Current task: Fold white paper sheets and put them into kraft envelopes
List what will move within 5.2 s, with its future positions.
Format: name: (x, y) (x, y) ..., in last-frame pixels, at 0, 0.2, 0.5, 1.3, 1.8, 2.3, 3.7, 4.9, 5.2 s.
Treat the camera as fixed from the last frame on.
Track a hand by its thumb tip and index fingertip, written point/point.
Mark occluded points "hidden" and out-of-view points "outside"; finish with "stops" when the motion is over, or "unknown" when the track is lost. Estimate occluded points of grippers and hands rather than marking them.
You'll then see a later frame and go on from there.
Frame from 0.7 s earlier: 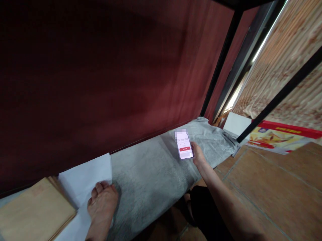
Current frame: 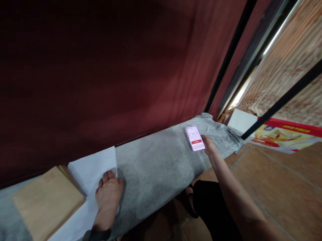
white paper sheet: (91, 186) (91, 186) (91, 186) (108, 176) (148, 167) (153, 164) (157, 165) (157, 165) (158, 154)
left hand: (116, 179)/(112, 176) (114, 180)/(110, 180) (114, 181)/(111, 181) (125, 179)/(127, 177) (136, 169)/(134, 165) (156, 172)/(153, 161) (135, 159)/(134, 158) (147, 191)/(151, 190) (138, 162)/(133, 160)
right hand: (199, 136)/(199, 138) (203, 135)/(204, 139) (205, 135)/(203, 140) (169, 149)/(166, 149) (159, 157)/(158, 156) (156, 163)/(153, 153) (168, 151)/(168, 148) (177, 188)/(168, 174) (178, 150)/(181, 155)

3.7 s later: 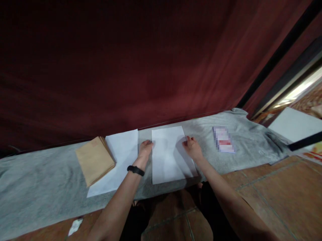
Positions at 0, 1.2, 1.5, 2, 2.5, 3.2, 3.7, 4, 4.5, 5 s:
white paper sheet: (172, 153) (172, 153) (174, 143) (182, 134) (170, 152) (166, 158) (167, 156) (167, 156) (167, 156) (168, 159)
left hand: (153, 144)/(152, 142) (161, 173)/(163, 174) (155, 146)/(151, 144) (157, 142)/(151, 143) (152, 156)/(151, 160) (149, 163)/(147, 161) (170, 188)/(171, 173) (176, 180)/(175, 165) (163, 149)/(160, 142) (149, 188)/(158, 174)
right hand: (185, 143)/(186, 139) (189, 179)/(181, 164) (197, 144)/(198, 150) (216, 120)/(212, 122) (189, 140)/(188, 133) (191, 178)/(178, 173) (196, 172)/(179, 165) (195, 172)/(178, 166) (194, 172)/(178, 166) (190, 170)/(184, 169)

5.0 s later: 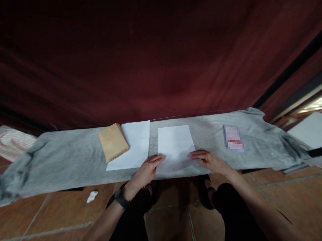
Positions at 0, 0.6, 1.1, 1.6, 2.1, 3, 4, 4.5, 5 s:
white paper sheet: (176, 149) (174, 141) (174, 136) stops
left hand: (157, 171)/(166, 161) (161, 144)/(158, 149) (160, 136)/(158, 143) (161, 141)/(161, 143) (161, 143)/(163, 139) (161, 142)/(162, 138) (160, 142)/(156, 131) (160, 143)/(158, 133) (172, 140)/(172, 132)
right hand: (196, 161)/(190, 159) (193, 143)/(193, 147) (191, 139)/(192, 141) (191, 138)/(193, 140) (191, 138)/(193, 140) (189, 135)/(193, 137) (178, 139)/(179, 132) (173, 144)/(172, 136) (176, 141)/(174, 134)

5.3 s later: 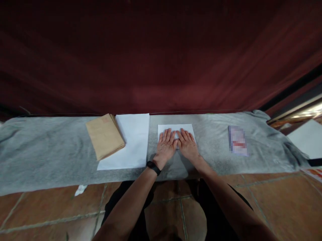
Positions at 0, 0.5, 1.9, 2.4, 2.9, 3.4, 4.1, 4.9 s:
left hand: (176, 142)/(175, 133) (174, 147)/(173, 136) (173, 147)/(175, 136) (175, 136)/(174, 128) (171, 135)/(168, 126) (171, 135)/(166, 126) (172, 142)/(167, 133) (173, 145)/(171, 135)
right hand: (179, 141)/(178, 132) (190, 141)/(191, 132) (185, 135)/(187, 127) (180, 135)/(179, 127) (180, 135)/(182, 127) (189, 134)/(194, 127) (186, 140)/(189, 131) (181, 142)/(182, 133)

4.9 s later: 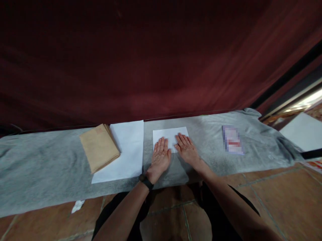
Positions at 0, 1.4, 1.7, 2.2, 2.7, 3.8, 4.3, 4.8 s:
left hand: (169, 150)/(166, 140) (160, 140)/(155, 132) (160, 142)/(156, 134) (158, 143)/(153, 134) (157, 145)/(154, 133) (166, 141)/(162, 134) (160, 144)/(153, 128) (161, 144)/(160, 131)
right hand: (176, 146)/(177, 137) (184, 137)/(188, 129) (171, 149)/(170, 139) (172, 149)/(171, 139) (175, 146)/(176, 137) (187, 135)/(186, 132) (191, 140)/(191, 133) (171, 147)/(170, 139)

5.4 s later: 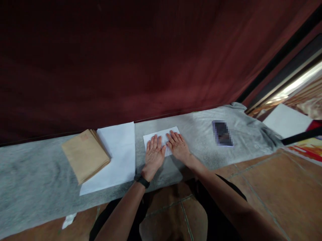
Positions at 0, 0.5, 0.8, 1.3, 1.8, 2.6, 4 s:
left hand: (164, 147)/(161, 138) (159, 147)/(155, 138) (164, 148)/(164, 138) (159, 145)/(157, 136) (157, 144)/(153, 135) (165, 148)/(163, 138) (167, 150)/(164, 140)
right hand: (168, 144)/(167, 135) (175, 139)/(178, 131) (162, 141)/(161, 134) (165, 140)/(165, 132) (175, 137)/(176, 130) (172, 140)/(171, 133) (181, 139)/(181, 134)

